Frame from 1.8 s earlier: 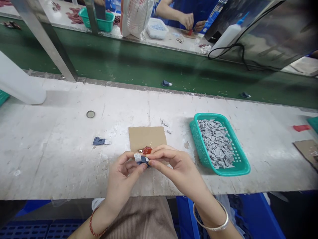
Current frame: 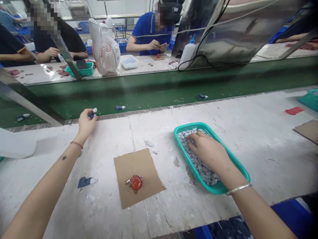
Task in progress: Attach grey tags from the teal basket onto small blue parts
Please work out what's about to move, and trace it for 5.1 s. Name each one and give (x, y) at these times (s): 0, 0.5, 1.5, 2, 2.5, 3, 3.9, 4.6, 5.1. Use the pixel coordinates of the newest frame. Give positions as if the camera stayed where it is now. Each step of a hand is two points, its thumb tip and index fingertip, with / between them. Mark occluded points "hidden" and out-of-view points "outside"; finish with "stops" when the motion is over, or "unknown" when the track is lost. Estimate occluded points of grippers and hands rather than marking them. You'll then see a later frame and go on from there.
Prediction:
small blue part with white tip: (92, 114) (64, 122) stops
small blue part with white tip: (120, 108) (113, 108) (93, 187) (96, 203) (93, 202) (92, 204) (83, 217) (81, 228) (113, 197)
small grey tag: hidden (190, 138) (161, 179) (132, 181) (129, 182) (130, 182) (123, 197) (125, 199) (129, 191)
left hand: (97, 116)/(95, 112) (113, 111)/(114, 107) (109, 178)/(110, 172) (111, 199)/(113, 192) (112, 199)/(114, 192) (116, 198)/(117, 192) (125, 197)/(124, 187) (128, 202)/(128, 190) (133, 189)/(133, 174)
right hand: (191, 140)/(189, 139) (192, 139)/(189, 142) (165, 181)/(161, 180) (137, 185)/(130, 183) (133, 184)/(128, 186) (133, 185)/(128, 186) (124, 197)/(121, 192) (126, 189)/(121, 192) (143, 176)/(132, 173)

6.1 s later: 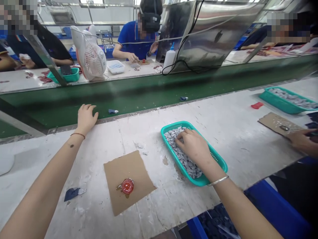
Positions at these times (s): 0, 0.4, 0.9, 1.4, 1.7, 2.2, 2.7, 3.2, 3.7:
small blue part with white tip: (72, 137) (66, 121) stops
small blue part with white tip: (113, 112) (106, 113) (91, 146) (80, 192) (86, 206) (93, 207) (93, 209) (100, 203) (109, 198)
small grey tag: hidden (176, 140) (173, 147) (149, 178) (147, 175) (126, 184) (117, 187) (118, 186) (112, 195)
left hand: (98, 113)/(97, 107) (111, 113)/(113, 113) (97, 134)/(99, 133) (83, 179)/(88, 175) (86, 196)/(92, 192) (93, 204)/(97, 193) (96, 205)/(100, 194) (101, 202)/(104, 195) (110, 198)/(111, 192)
right hand: (178, 138)/(178, 140) (179, 140)/(177, 140) (173, 146)/(175, 148) (153, 178)/(152, 182) (149, 174)/(149, 172) (130, 183)/(124, 185) (121, 188)/(118, 193) (122, 188)/(120, 194) (111, 194)/(111, 194)

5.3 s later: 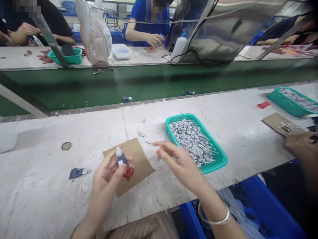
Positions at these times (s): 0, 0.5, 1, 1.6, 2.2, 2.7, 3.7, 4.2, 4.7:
small blue part with white tip: (122, 159) (85, 101) (77, 101) (66, 101) stops
small blue part with white tip: (127, 99) (127, 99) (127, 99) (109, 100) (65, 150) (85, 182) (96, 182) (103, 179) (104, 180)
small grey tag: hidden hidden hidden (155, 167) (124, 169) (124, 168) (124, 170) (121, 171) (116, 177)
left hand: (125, 162)/(123, 148) (96, 103)/(92, 99) (120, 104)/(118, 100) (108, 103)/(106, 104) (90, 140)/(94, 137) (97, 175)/(101, 171) (105, 180)/(108, 172) (113, 177)/(114, 173) (115, 178)/(116, 174)
right hand: (161, 147)/(153, 144) (184, 132)/(178, 136) (164, 175)/(160, 173) (163, 172)/(154, 166) (126, 171)/(121, 173) (127, 168)/(121, 167) (126, 172)/(122, 170) (122, 170)/(119, 171) (118, 177)/(114, 177)

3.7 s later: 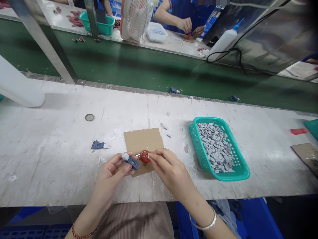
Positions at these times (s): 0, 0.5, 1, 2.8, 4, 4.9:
small blue part with white tip: (131, 161) (139, 160) (142, 161) (129, 72) (122, 60) (122, 60)
small blue part with white tip: (174, 90) (174, 90) (174, 90) (174, 90) (185, 79) (195, 95)
small blue part with white tip: (235, 98) (235, 98) (235, 98) (235, 98) (235, 98) (189, 111)
left hand: (132, 160)/(133, 154) (141, 160)/(140, 157) (145, 162)/(144, 158) (117, 83)/(113, 76) (165, 80)/(166, 83) (196, 102)/(190, 109)
right hand: (151, 159)/(146, 156) (152, 156)/(149, 156) (149, 161)/(145, 160) (212, 136)/(205, 136) (188, 161)/(182, 162) (184, 158)/(176, 156)

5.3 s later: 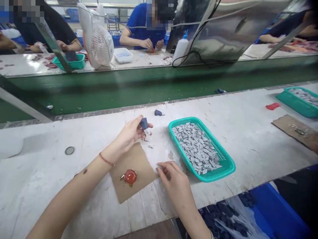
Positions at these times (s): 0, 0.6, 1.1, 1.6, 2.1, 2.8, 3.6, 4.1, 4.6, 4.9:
small blue part with white tip: (144, 124) (111, 173) (116, 188) (114, 192) (116, 191) (125, 188) (128, 195) (132, 188) (121, 165) (101, 132)
small grey tag: (158, 167) (156, 167) (124, 177) (126, 176) (126, 178) (114, 196) (116, 201) (124, 202) (123, 169) hidden
left hand: (142, 113)/(148, 123) (102, 178)/(104, 164) (106, 195)/(105, 185) (104, 196)/(102, 197) (102, 192)/(100, 203) (120, 199)/(116, 192) (115, 206)/(120, 193) (123, 193)/(128, 184) (126, 165)/(127, 155) (108, 128)/(108, 125)
right hand: (160, 167)/(157, 165) (157, 165)/(156, 165) (127, 176)/(123, 180) (127, 175)/(123, 182) (128, 176)/(124, 182) (114, 200)/(114, 196) (115, 207)/(120, 208) (120, 187)/(126, 192) (170, 147)/(168, 151) (182, 137)/(179, 137)

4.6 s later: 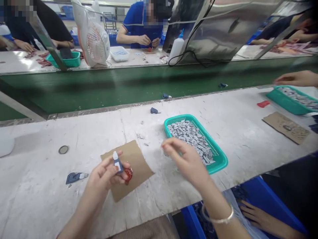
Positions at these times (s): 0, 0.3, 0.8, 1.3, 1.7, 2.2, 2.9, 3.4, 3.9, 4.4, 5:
small blue part with white tip: (118, 163) (97, 131) (92, 101) (77, 103) stops
small blue part with white tip: (166, 96) (166, 96) (166, 96) (157, 93) (132, 96) (90, 170) (93, 186) (103, 191) (91, 188) (93, 186) (98, 190)
small grey tag: hidden hidden (175, 134) (168, 151) (142, 167) (123, 173) (120, 176) (120, 175) (115, 179) (105, 184) (109, 190)
left hand: (121, 162)/(122, 152) (103, 126)/(103, 123) (101, 100)/(100, 96) (154, 98)/(154, 95) (131, 103)/(130, 100) (99, 169)/(95, 160) (101, 184)/(99, 182) (109, 196)/(114, 183) (103, 185)/(102, 172) (104, 184)/(102, 177) (107, 189)/(110, 180)
right hand: (165, 143)/(163, 147) (177, 134)/(175, 134) (179, 135)/(176, 137) (171, 151)/(167, 150) (144, 167)/(140, 168) (125, 173)/(123, 180) (123, 173)/(120, 180) (125, 172)/(120, 180) (114, 180)/(116, 175) (105, 186)/(106, 182) (102, 196)/(109, 180)

